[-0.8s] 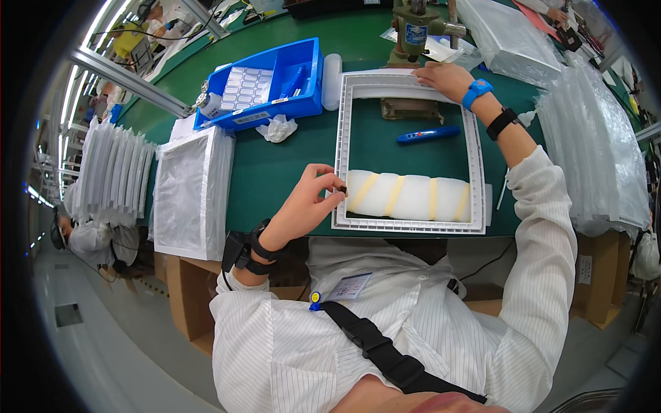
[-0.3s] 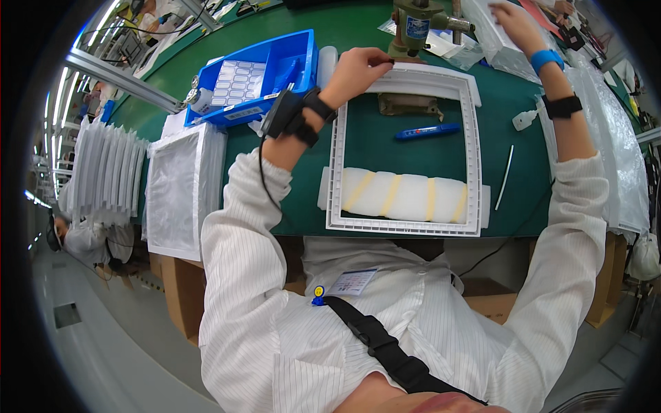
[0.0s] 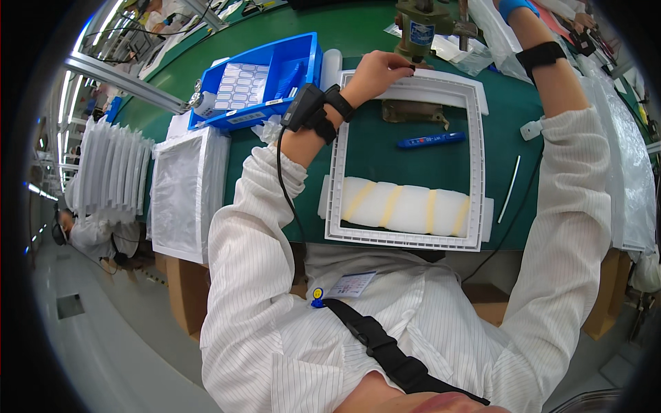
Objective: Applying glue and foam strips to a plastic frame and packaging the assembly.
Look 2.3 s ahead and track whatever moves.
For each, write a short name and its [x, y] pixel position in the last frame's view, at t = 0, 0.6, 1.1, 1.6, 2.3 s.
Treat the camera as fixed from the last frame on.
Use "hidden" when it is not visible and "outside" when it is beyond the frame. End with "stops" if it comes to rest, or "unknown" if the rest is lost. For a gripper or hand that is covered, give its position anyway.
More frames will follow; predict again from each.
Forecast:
metal hand press lever: [464, 21] outside outside [487, 28] hidden

